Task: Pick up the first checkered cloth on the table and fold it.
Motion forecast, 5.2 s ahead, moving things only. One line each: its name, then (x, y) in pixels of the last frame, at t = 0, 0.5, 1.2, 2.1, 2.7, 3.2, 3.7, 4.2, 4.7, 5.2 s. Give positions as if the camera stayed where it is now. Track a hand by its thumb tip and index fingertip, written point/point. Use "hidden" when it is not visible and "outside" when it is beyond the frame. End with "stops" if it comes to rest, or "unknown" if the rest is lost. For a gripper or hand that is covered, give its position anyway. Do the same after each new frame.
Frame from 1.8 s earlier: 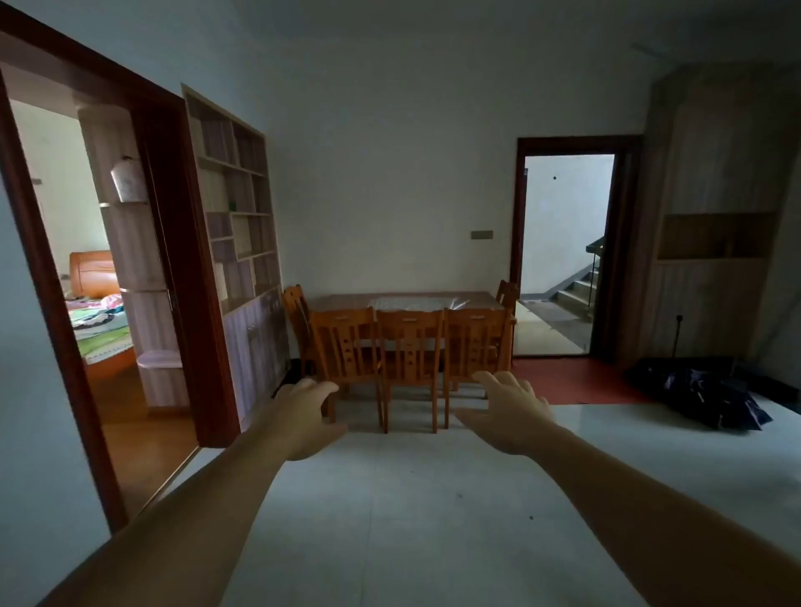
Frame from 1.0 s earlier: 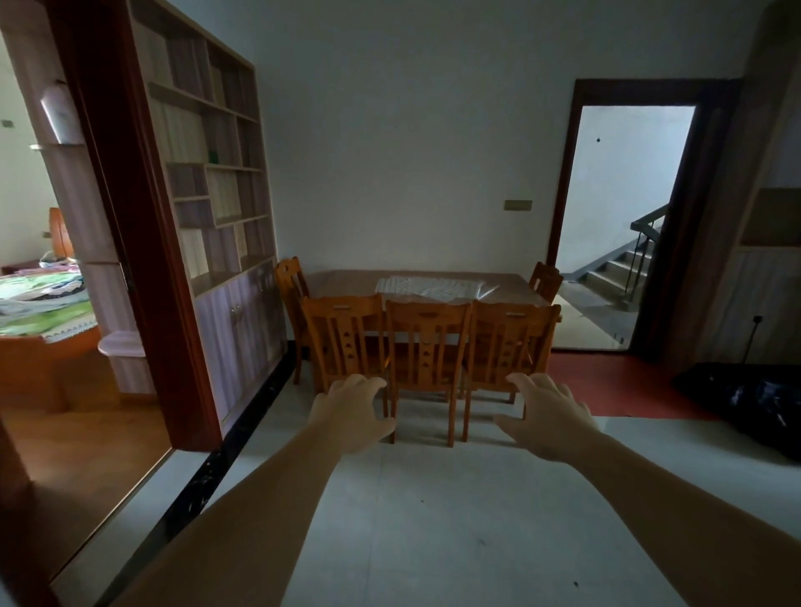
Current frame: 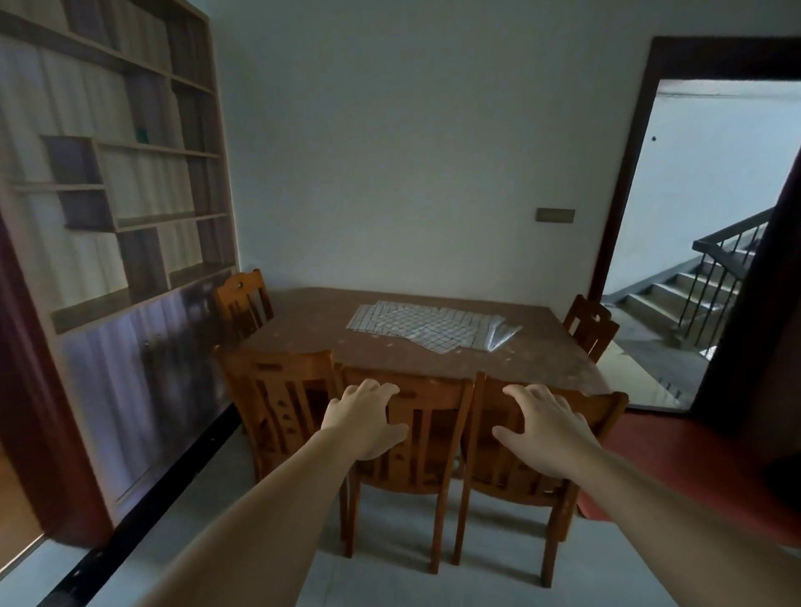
white checkered cloth: (429, 329) (429, 329) (429, 329) (426, 327) (434, 335) (427, 316) (454, 291) (474, 289) (472, 283) (475, 276)
left hand: (406, 424)/(397, 382) (433, 334)/(425, 314) (427, 302)/(419, 294) (420, 334)/(411, 330) (417, 330)/(417, 331) (426, 298)/(428, 295) (449, 262)/(444, 264) (471, 260)/(465, 263) (458, 247)/(450, 252) (458, 240)/(456, 245)
right hand: (488, 423)/(503, 381) (481, 327)/(491, 309) (458, 301)/(465, 290) (428, 339)/(435, 334) (425, 343)/(432, 337) (436, 303)/(435, 302) (457, 273)/(458, 274) (472, 255)/(474, 259) (497, 250)/(497, 253) (503, 247)/(501, 250)

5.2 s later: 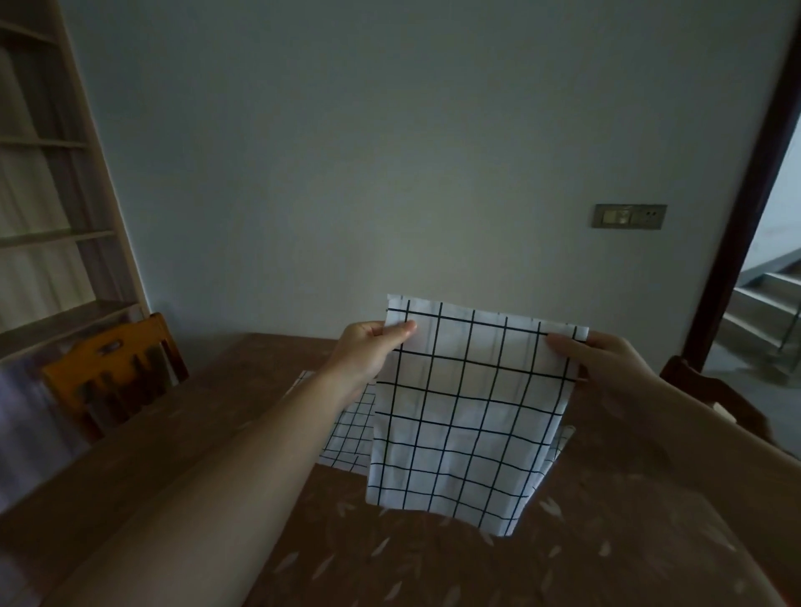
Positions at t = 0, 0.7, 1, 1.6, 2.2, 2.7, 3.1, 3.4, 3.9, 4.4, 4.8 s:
white checkered cloth: (469, 413) (458, 422) (458, 421) (458, 446) (456, 449) (468, 438) (474, 466) (482, 493) (498, 472) (501, 484) (534, 476)
left hand: (416, 321)/(416, 328) (410, 347)/(408, 359) (404, 333)/(403, 348) (403, 388)/(398, 393) (408, 382)/(396, 388) (394, 390)/(386, 392) (512, 422)/(504, 378) (498, 391)/(497, 389) (474, 393)/(490, 381) (472, 386)/(479, 385) (466, 410)/(462, 403)
right hand: (548, 338)/(540, 341) (551, 342)/(551, 360) (566, 309)/(549, 330) (535, 399)/(538, 413) (542, 396)/(538, 369) (552, 390)/(548, 387) (517, 388)/(502, 388) (504, 438)/(510, 374) (520, 428)/(521, 427) (548, 414)/(555, 435) (569, 414)/(564, 418)

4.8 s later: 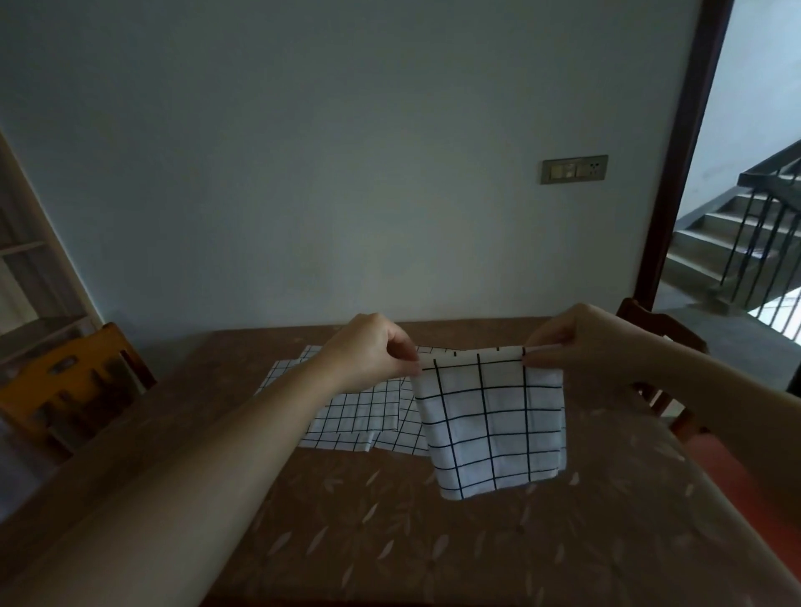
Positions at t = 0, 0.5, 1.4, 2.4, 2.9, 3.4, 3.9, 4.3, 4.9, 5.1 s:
white checkered cloth: (493, 419) (474, 432) (486, 406) (485, 395) (503, 378) (512, 368) (524, 397) (517, 384) (515, 379) (486, 399)
left hand: (425, 368)/(422, 363) (429, 354)/(423, 353) (422, 336)/(418, 330) (413, 291)/(421, 294) (444, 335)/(446, 336) (450, 359)/(458, 357) (426, 356)/(443, 360) (431, 345)/(457, 368) (451, 363)/(437, 356) (456, 361)/(461, 366)
right hand: (518, 357)/(515, 362) (516, 382)/(512, 360) (534, 333)/(535, 334) (556, 294)/(558, 297) (537, 358)/(534, 363) (548, 355)/(548, 350) (562, 346)/(574, 360) (560, 349)/(554, 349) (570, 345)/(552, 347) (571, 349)/(542, 336)

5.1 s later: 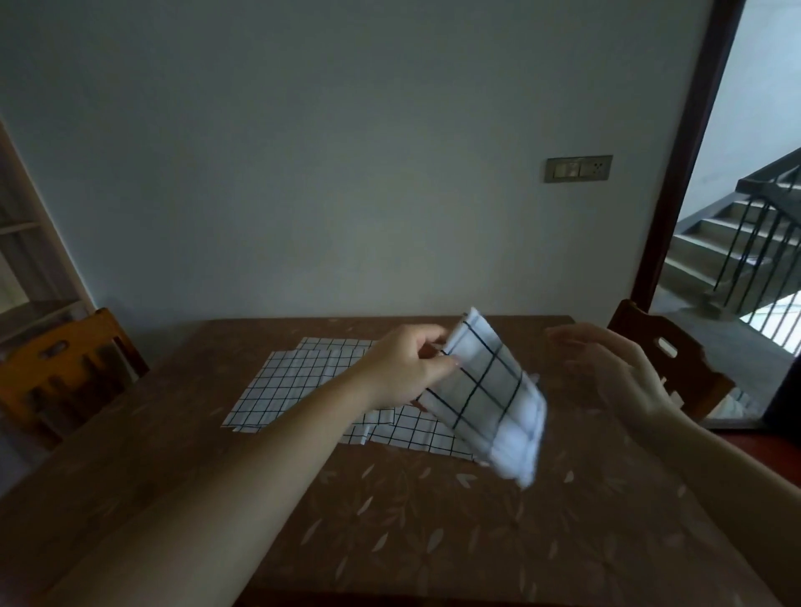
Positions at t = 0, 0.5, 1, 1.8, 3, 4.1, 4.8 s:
white checkered cloth: (491, 394) (468, 392) (475, 397) (478, 397) (497, 420) (487, 410) (515, 387)
left hand: (462, 356)/(465, 360) (453, 331)/(443, 334) (458, 326)/(457, 334) (466, 335)/(471, 330) (459, 346)/(461, 342) (476, 329)/(482, 334) (493, 387)/(492, 386)
right hand: (576, 347)/(548, 333) (517, 339)/(517, 337) (539, 328)/(531, 332) (526, 358)/(529, 347) (546, 343)/(544, 338) (530, 425)/(559, 443) (537, 380)/(552, 403)

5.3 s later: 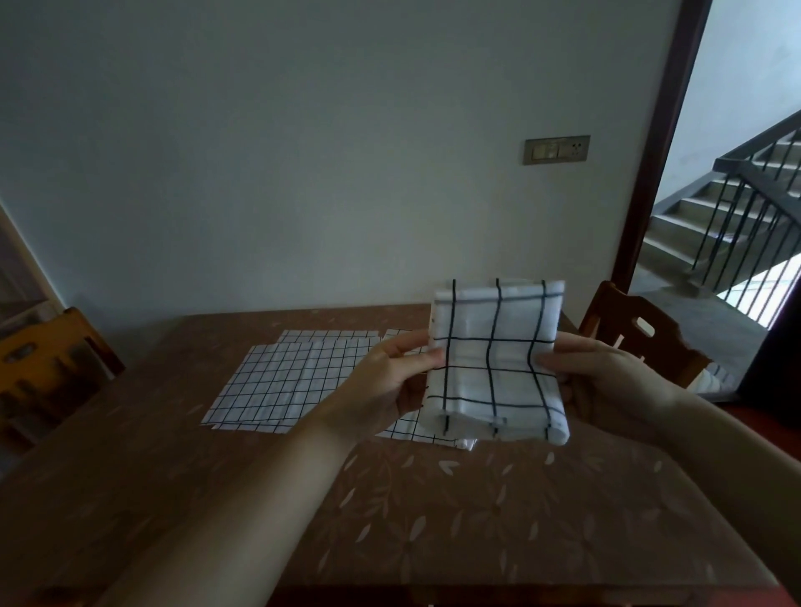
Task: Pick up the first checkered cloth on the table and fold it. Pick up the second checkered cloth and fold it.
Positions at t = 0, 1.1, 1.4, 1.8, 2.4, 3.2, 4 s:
white checkered cloth: (496, 360) (497, 357) (519, 413) (512, 392) (537, 482) (561, 542) (561, 542)
white checkered cloth: (411, 423) (411, 423) (411, 423) (411, 423) (411, 423) (411, 423) (424, 353)
left hand: (448, 356)/(463, 344) (465, 354)/(468, 348) (481, 389)/(486, 389) (494, 364)/(500, 382) (520, 476)/(521, 494) (469, 457)/(467, 439) (422, 407)/(407, 385)
right hand: (534, 359)/(507, 352) (519, 380)/(515, 381) (513, 343)/(521, 384) (520, 329)/(518, 359) (555, 489)/(550, 489) (537, 438)/(542, 445) (434, 408)/(452, 378)

